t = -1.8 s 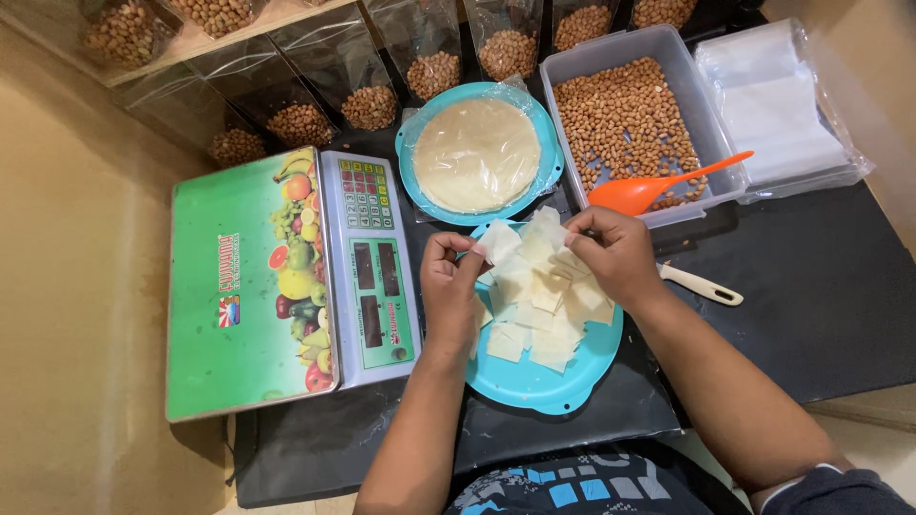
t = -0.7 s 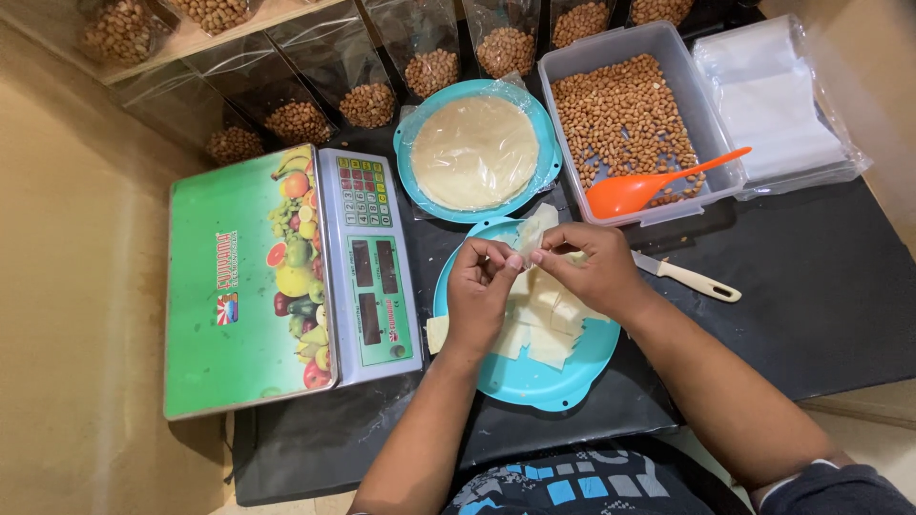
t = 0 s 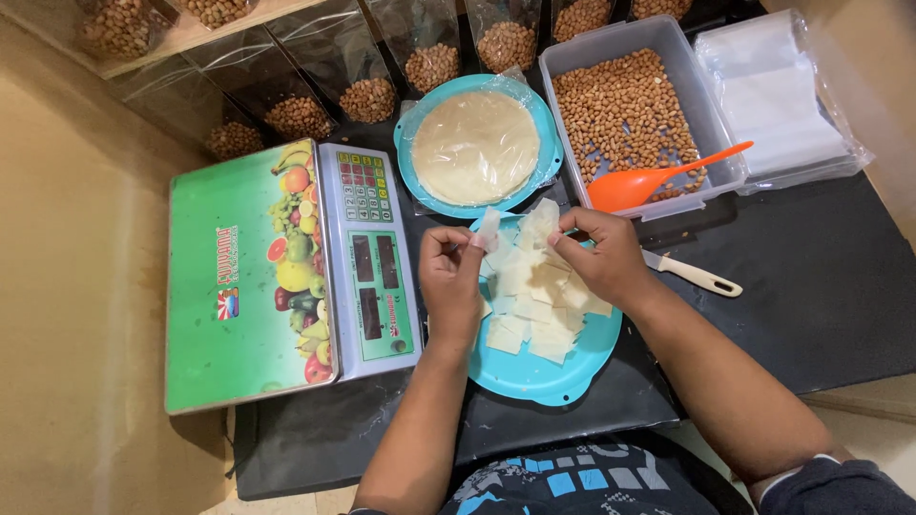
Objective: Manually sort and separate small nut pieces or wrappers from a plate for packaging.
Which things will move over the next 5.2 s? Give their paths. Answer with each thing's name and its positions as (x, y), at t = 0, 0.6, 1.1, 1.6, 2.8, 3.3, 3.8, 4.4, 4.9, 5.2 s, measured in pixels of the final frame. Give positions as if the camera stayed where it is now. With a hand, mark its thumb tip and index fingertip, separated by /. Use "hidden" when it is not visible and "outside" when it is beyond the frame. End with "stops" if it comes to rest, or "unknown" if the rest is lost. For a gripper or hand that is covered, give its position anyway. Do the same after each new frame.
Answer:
thin pale wrapper square: (487, 232) (483, 257) hidden hidden hidden hidden hidden hidden hidden hidden
layered pale wrapper piece: hidden (542, 279) (533, 263) (535, 243) (527, 251) (519, 244) stops
left hand: (479, 238)/(467, 241) (497, 259)/(485, 243) (530, 276)/(517, 242) (515, 259)/(518, 246) (524, 265)/(522, 265) (522, 259)/(512, 252) (526, 266)/(520, 250) stops
right hand: (552, 240)/(556, 238) (541, 305)/(539, 260) (549, 273)/(541, 254) (548, 250)/(557, 253) (541, 265)/(540, 235) (534, 271)/(535, 251) (540, 262)/(538, 251) stops

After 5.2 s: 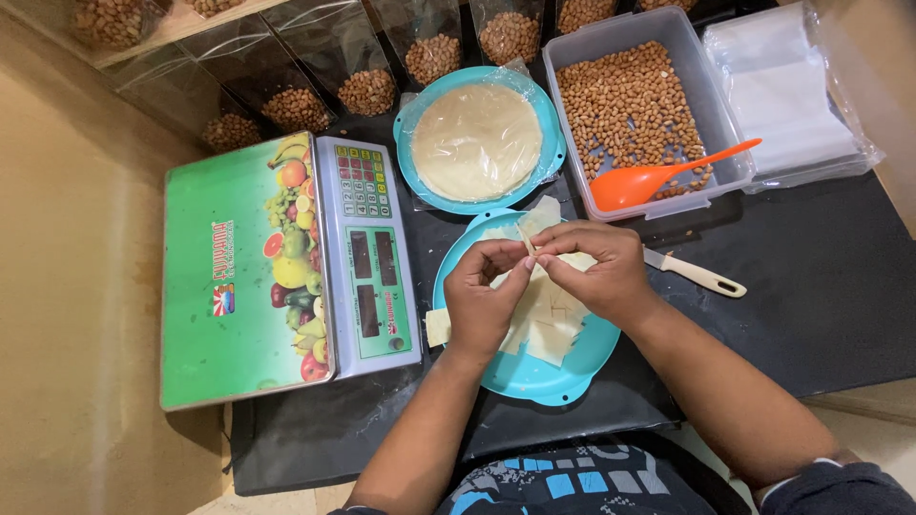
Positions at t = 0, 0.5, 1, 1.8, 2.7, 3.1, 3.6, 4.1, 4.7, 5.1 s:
layered pale wrapper piece: (525, 239) (526, 241) (532, 246) (521, 241) (531, 230) (536, 222) (559, 249) (535, 242) (530, 232) (527, 235)
left hand: (529, 262)/(519, 248) (526, 262)/(518, 248) (540, 266)/(526, 242) (524, 258)/(506, 248) (513, 255)/(489, 251) (504, 253)/(482, 251) (490, 244)/(473, 231) (524, 262)/(529, 239) (526, 258)/(525, 243) (522, 256)/(518, 242)
right hand: (544, 257)/(544, 251) (545, 259)/(541, 252) (546, 255)/(542, 247) (533, 265)/(532, 243) (556, 228)/(556, 227) (568, 217)/(564, 217) (545, 246)/(553, 238) (539, 251)/(545, 234) (535, 257)/(544, 237) (534, 263)/(540, 242)

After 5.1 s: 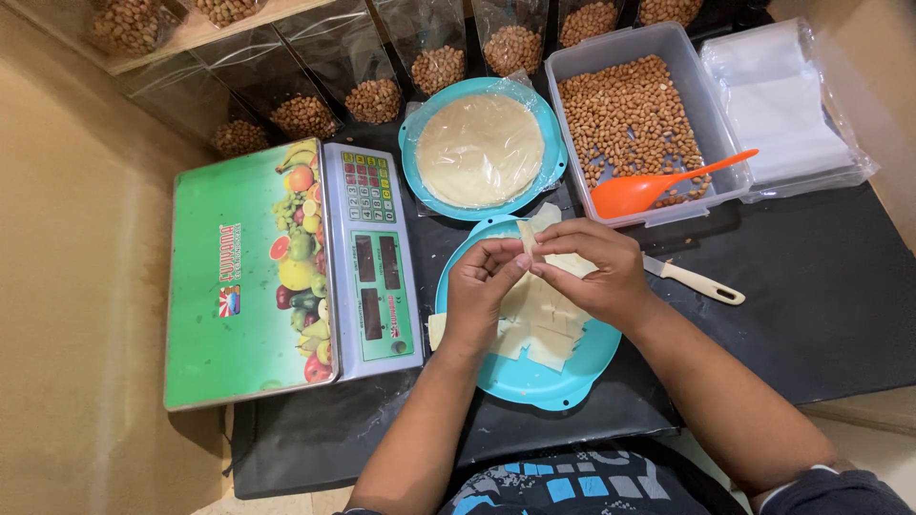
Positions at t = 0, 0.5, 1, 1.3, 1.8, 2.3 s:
layered pale wrapper piece: (528, 240) (532, 242) (533, 243) (566, 215) (545, 227) hidden
small stack of wrapper squares: (437, 330) (437, 330) (437, 330) (451, 323) (474, 312) (481, 273)
left hand: (524, 261)/(519, 247) (522, 258)/(519, 245) (518, 258)/(515, 248) (467, 246)/(469, 233) (479, 320)/(470, 286) (488, 269)/(479, 263)
right hand: (536, 267)/(541, 247) (543, 257)/(547, 230) (553, 248)/(555, 232) (590, 214)/(593, 211) (555, 233)/(554, 218) (536, 283)/(534, 255)

